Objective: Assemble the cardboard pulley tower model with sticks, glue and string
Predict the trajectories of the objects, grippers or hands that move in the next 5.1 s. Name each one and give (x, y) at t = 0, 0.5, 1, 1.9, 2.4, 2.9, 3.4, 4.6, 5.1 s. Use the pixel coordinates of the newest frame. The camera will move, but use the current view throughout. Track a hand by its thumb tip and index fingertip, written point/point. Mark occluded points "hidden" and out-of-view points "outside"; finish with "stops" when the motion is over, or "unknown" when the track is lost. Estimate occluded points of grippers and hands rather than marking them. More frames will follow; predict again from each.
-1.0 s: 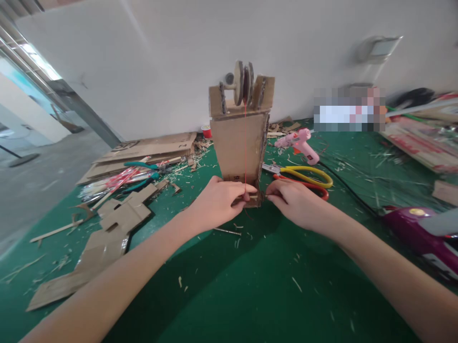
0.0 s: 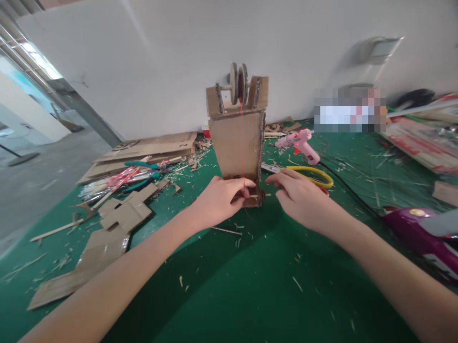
left hand: (242, 197)/(256, 189) (244, 198)/(257, 190) (244, 199)/(257, 191) (243, 195)/(254, 189) (244, 198)/(255, 190) (241, 202)/(252, 191) (237, 199)/(237, 201) stops
right hand: (280, 188)/(267, 186) (260, 199)/(255, 197) (258, 205)/(254, 206) (241, 279)/(246, 284) (254, 200)/(253, 198) (253, 199)/(254, 201) (253, 197)/(256, 202) (251, 206)/(244, 205) (252, 205)/(248, 205)

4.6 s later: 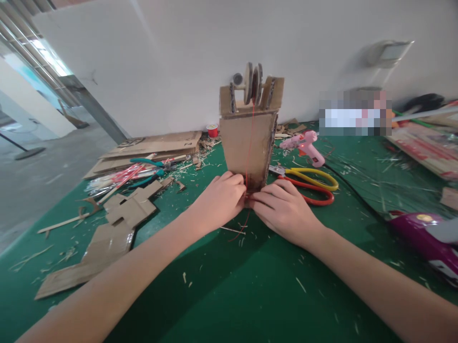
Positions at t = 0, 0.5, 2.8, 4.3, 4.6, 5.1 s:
left hand: (244, 197)/(240, 202) (244, 196)/(239, 203) (217, 118)/(226, 113) (219, 192)/(218, 196) (218, 192)/(218, 195) (218, 202)/(215, 204)
right hand: (255, 205)/(248, 204) (256, 205)/(251, 205) (255, 206)/(252, 208) (258, 208)/(254, 209) stops

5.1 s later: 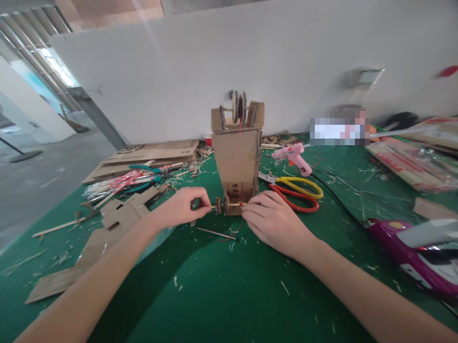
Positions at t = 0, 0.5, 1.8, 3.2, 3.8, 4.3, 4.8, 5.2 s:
left hand: (211, 209)/(208, 210) (221, 203)/(226, 197) (244, 206)/(238, 207) (236, 205)/(235, 207) (235, 207)/(234, 209) (240, 206)/(234, 211) (241, 208)/(235, 212) (244, 208)/(233, 213)
right hand: (248, 216)/(245, 219) (248, 218)/(243, 219) (256, 215)/(248, 213) (245, 208)/(246, 206) (244, 205)/(247, 206) (244, 203)/(250, 206) (245, 208)/(245, 207) (248, 206)/(250, 206)

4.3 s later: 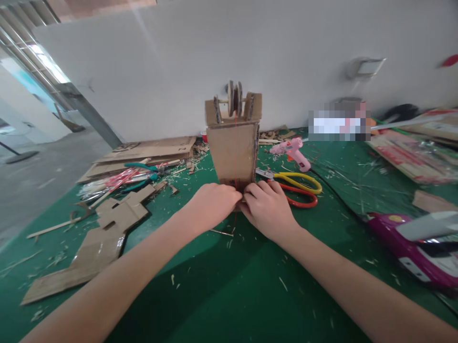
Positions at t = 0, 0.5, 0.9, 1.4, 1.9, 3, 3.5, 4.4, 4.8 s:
right hand: (242, 200)/(248, 202) (243, 204)/(243, 204) (246, 202)/(248, 202) (247, 205)/(246, 205) (248, 203)/(247, 203) (247, 202)/(248, 200) (249, 205)/(249, 204) (239, 230)/(243, 231) (232, 241)/(235, 244)

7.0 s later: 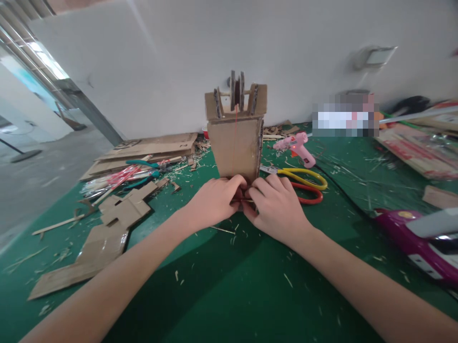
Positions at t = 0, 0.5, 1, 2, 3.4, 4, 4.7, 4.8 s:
left hand: (235, 201)/(244, 191) (238, 201)/(247, 190) (240, 201)/(237, 202) (240, 218)/(238, 218) (241, 200)/(240, 203) (241, 200)/(239, 202) (233, 200)/(238, 204) (233, 200)/(237, 204)
right hand: (248, 200)/(251, 198) (248, 200)/(249, 200) (250, 209)/(249, 208) (248, 207)/(247, 206) (240, 235)/(240, 234) (245, 238)/(248, 241) (251, 215)/(252, 217) (249, 216)/(251, 218)

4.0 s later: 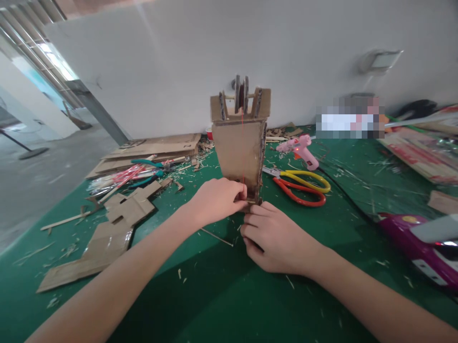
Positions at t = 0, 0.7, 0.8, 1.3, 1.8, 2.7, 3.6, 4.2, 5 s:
right hand: (247, 239)/(250, 242) (253, 216)/(255, 218) (251, 216)/(254, 219) (248, 220)/(249, 214) (248, 219)/(248, 212) (248, 220)/(240, 210) (252, 213)/(255, 219) (253, 202)/(254, 202) (246, 209)/(251, 202)

